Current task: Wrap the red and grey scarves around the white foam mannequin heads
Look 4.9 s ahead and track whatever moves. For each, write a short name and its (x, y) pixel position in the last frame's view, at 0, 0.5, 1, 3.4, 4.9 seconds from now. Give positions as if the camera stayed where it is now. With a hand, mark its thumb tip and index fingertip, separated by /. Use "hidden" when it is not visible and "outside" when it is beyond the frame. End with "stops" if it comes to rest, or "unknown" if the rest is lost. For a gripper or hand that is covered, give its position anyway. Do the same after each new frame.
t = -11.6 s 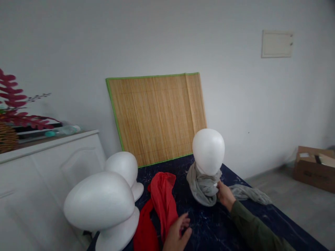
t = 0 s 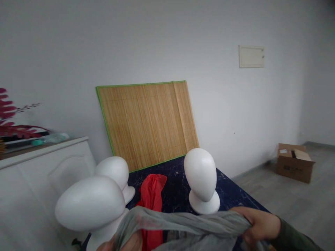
grey scarf: (186, 226) (219, 190) (221, 193) (247, 170) (242, 182)
right hand: (248, 243)/(229, 225) (210, 139)/(208, 136) unknown

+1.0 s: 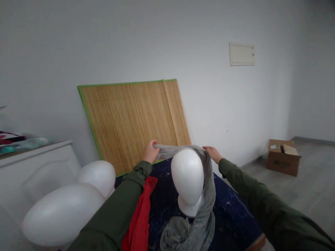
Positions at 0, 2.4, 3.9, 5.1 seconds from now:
grey scarf: (208, 195) (227, 173) (228, 183) (183, 221)
left hand: (159, 148)/(159, 142) (227, 104)/(222, 101) (157, 132)/(159, 133) unknown

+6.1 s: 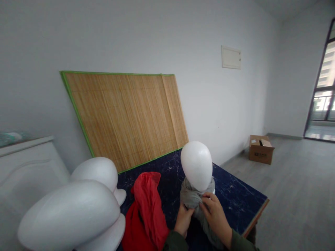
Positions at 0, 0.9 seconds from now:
grey scarf: (195, 199) (201, 206)
left hand: (194, 204)/(189, 196) (187, 206)/(188, 195)
right hand: (202, 203)/(199, 203) (216, 193)/(212, 188)

